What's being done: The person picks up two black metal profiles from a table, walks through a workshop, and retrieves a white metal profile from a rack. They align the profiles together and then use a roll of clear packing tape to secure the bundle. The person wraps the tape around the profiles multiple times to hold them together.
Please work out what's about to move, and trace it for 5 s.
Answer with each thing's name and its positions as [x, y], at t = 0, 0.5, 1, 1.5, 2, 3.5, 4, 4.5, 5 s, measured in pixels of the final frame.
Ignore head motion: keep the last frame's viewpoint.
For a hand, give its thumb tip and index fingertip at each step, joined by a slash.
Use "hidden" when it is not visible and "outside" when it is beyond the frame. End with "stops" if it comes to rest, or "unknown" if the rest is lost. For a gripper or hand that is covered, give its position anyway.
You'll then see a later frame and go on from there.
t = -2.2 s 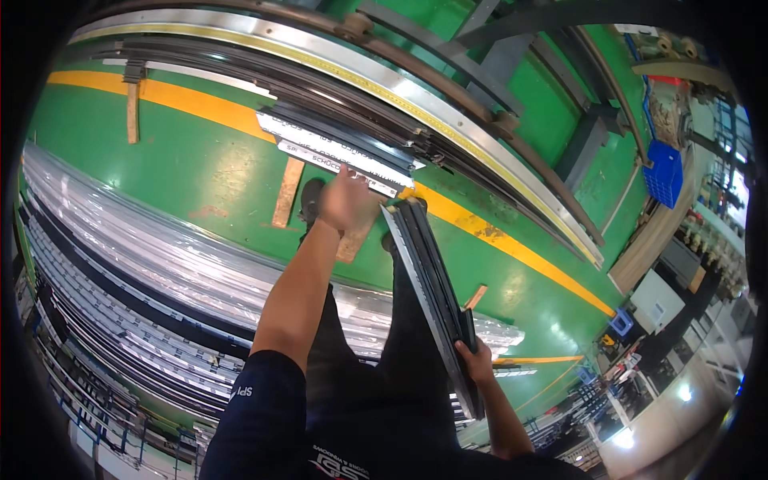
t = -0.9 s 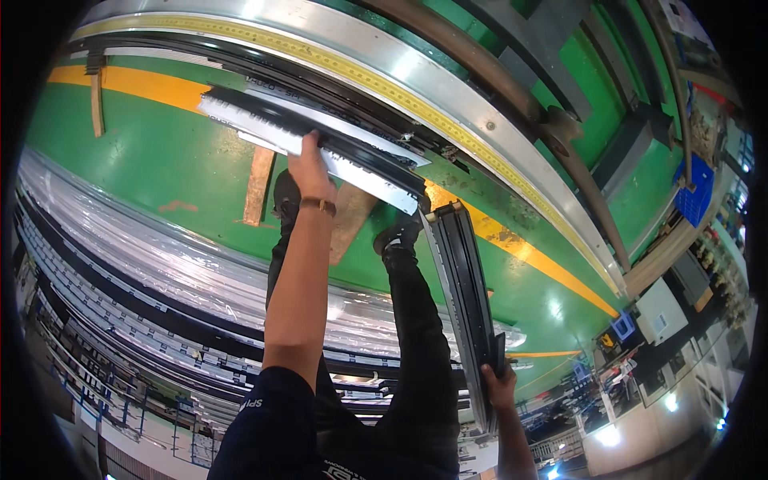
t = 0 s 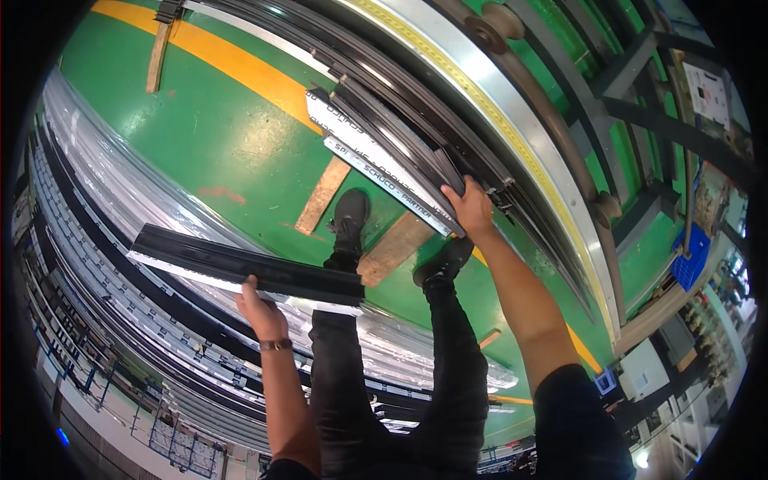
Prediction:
black metal profile with white film: [248, 271] [275, 240] [570, 357] outside outside [599, 461] [621, 439] [633, 422] [651, 413]
black metal profile: [398, 144] [400, 122] [400, 122] [400, 122] hidden hidden hidden hidden hidden
short black profile insert: [451, 170] [468, 188] [615, 458] outside outside [595, 474] [619, 450] [630, 439] [651, 422]
left hand: [250, 278]/[248, 273] [322, 289]/[300, 260] [483, 433]/[503, 405] outside/[554, 473] outside [576, 461]/[582, 458] [602, 440]/[608, 436] [622, 429]/[628, 423] [639, 415]/[645, 410]
right hand: [444, 186]/[466, 178] [456, 205]/[479, 185] outside/[619, 441] outside outside [595, 473]/[594, 475] [618, 449]/[619, 451] [631, 437]/[631, 439] [647, 424]/[650, 423]

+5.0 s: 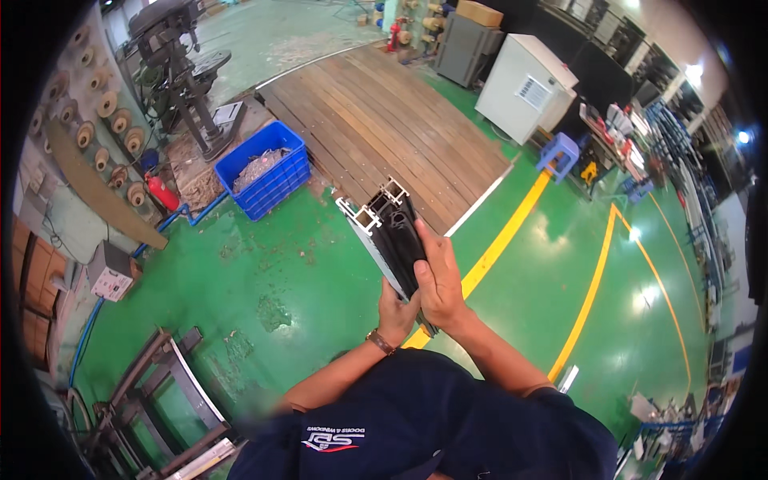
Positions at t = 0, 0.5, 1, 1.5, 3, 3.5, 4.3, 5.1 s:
black metal profile with white film: [388, 240] [385, 183] [321, 127] [284, 115] [277, 86] [274, 86] [276, 84] [301, 76]
short black profile insert: [406, 238] [405, 175] [329, 113] [288, 94] [277, 77] [270, 78] [271, 79] [296, 62]
left hand: [426, 285]/[404, 262] [424, 230]/[398, 209] [360, 166]/[340, 153] [317, 142]/[298, 134] [303, 92]/[300, 87] [281, 92]/[284, 91] [275, 88]/[281, 92] [304, 100]/[310, 95]
right hand: [413, 264]/[422, 224] [404, 193]/[416, 165] [325, 128]/[338, 107] [283, 106]/[293, 89] [282, 70]/[287, 78] [264, 75]/[275, 82] [263, 76]/[278, 85] [288, 62]/[307, 61]

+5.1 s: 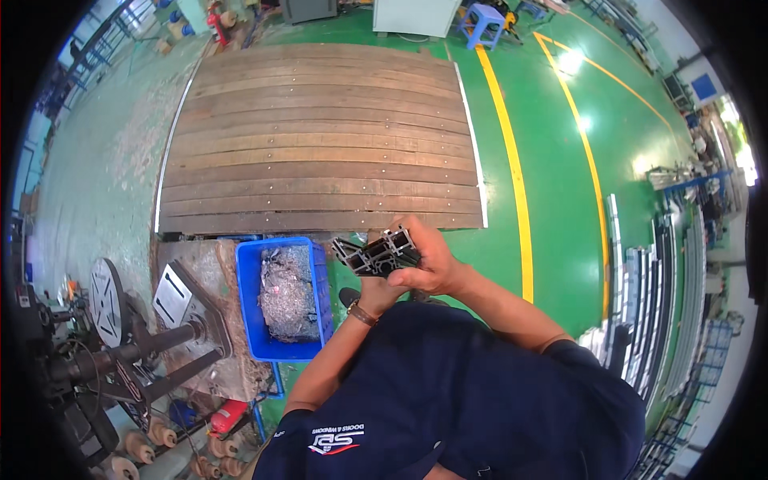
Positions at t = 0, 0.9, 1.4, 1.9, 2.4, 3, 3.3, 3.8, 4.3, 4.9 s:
black metal profile with white film: [380, 254] [531, 222] [579, 205] [624, 188] [644, 171] [653, 118] [649, 100] [650, 92] [648, 93] [642, 91]
short black profile insert: [390, 265] [559, 233] [597, 216] [639, 198] [670, 183] [665, 120] [659, 101] [659, 97] [658, 94] [652, 93]
left hand: [420, 274]/[403, 253] [531, 254]/[522, 223] [571, 237]/[567, 206] [615, 219]/[610, 199] [645, 194]/[640, 175] [648, 140]/[644, 122] [645, 123]/[640, 111] [650, 114]/[643, 101] [644, 113]/[640, 101] [639, 111]/[634, 98]
right hand: [386, 286]/[387, 235] [559, 245]/[554, 197] [586, 220]/[614, 211] [640, 206]/[642, 199] [674, 190]/[674, 184] [667, 124]/[668, 127] [658, 103]/[662, 108] [656, 96]/[660, 104] [654, 94]/[660, 100] [647, 91]/[654, 97]

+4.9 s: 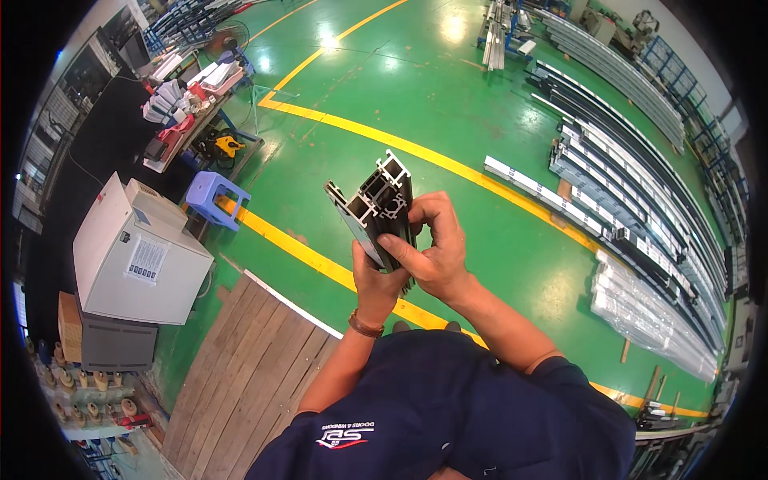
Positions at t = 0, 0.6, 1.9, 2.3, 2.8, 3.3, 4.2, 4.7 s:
black metal profile with white film: [376, 214] [375, 222] [399, 136] [416, 110] [421, 101] [419, 96] [431, 84] [420, 81]
short black profile insert: [394, 211] [393, 223] [420, 123] [437, 94] [441, 86] [432, 102] [436, 84] [421, 81]
left hand: [416, 259]/[383, 236] [411, 261]/[378, 238] [427, 158]/[397, 147] [440, 130]/[414, 125] [444, 123]/[421, 114] [439, 132]/[418, 118] [449, 109]/[423, 97] [442, 96]/[416, 90]
right hand: [383, 240]/[412, 217] [379, 251]/[408, 227] [413, 139]/[432, 114] [433, 106]/[446, 86] [437, 98]/[449, 80] [444, 72]/[429, 62] [439, 77]/[431, 72] [428, 79]/[422, 71]

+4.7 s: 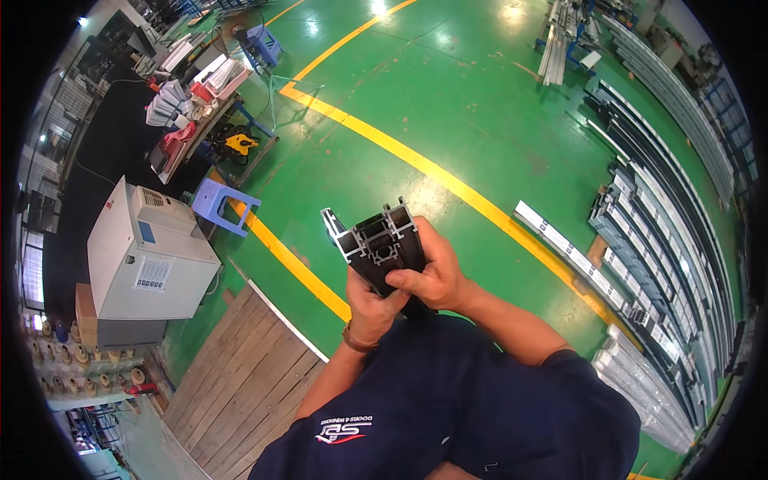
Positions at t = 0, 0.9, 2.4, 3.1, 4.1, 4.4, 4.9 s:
black metal profile with white film: [382, 252] [318, 110] [300, 26] [292, 17] outside outside outside
short black profile insert: [384, 252] [328, 104] hidden hidden hidden hidden hidden
left hand: [413, 285]/[383, 249] [342, 129]/[317, 120] [300, 11]/[288, 14] [295, 4]/[286, 9] outside outside outside
right hand: [384, 278]/[389, 232] [334, 62]/[319, 92] [322, 23]/[324, 41] [310, 16]/[307, 30] outside/[325, 10] outside outside

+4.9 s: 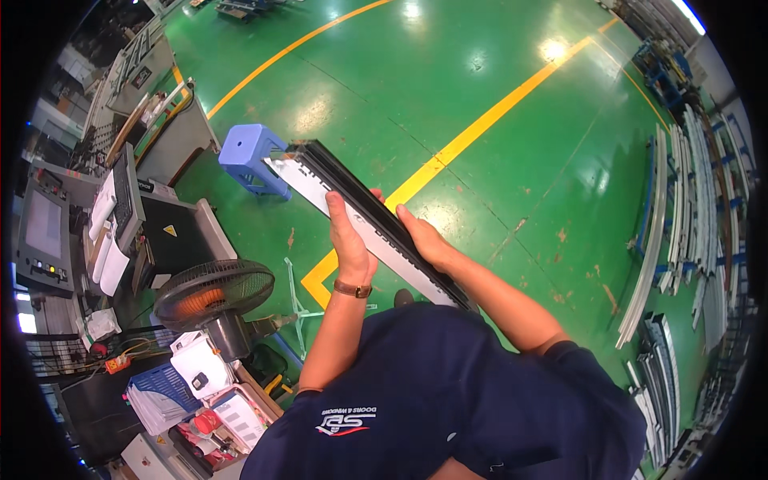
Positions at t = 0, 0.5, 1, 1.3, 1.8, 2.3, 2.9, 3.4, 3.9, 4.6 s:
black metal profile with white film: [366, 222] [325, 120] [294, 92] [270, 77] [239, 50] [204, 41] [150, 60] [141, 72] [145, 72] [155, 68]
left hand: [322, 197]/[359, 188] [286, 96]/[313, 93] [219, 99]/[239, 93] [207, 88]/[225, 85] [214, 52]/[217, 55] [190, 37]/[184, 45] [149, 57]/[142, 64] [142, 70]/[136, 77] [145, 73]/[140, 78] [157, 71]/[148, 79]
right hand: [401, 206]/[392, 238] [359, 108]/[356, 142] [326, 75]/[327, 96] [290, 59]/[295, 78] [264, 35]/[267, 45] [248, 22]/[246, 26] [216, 37]/[217, 40] [193, 51]/[194, 55] [169, 60]/[168, 64] [145, 97]/[145, 102]

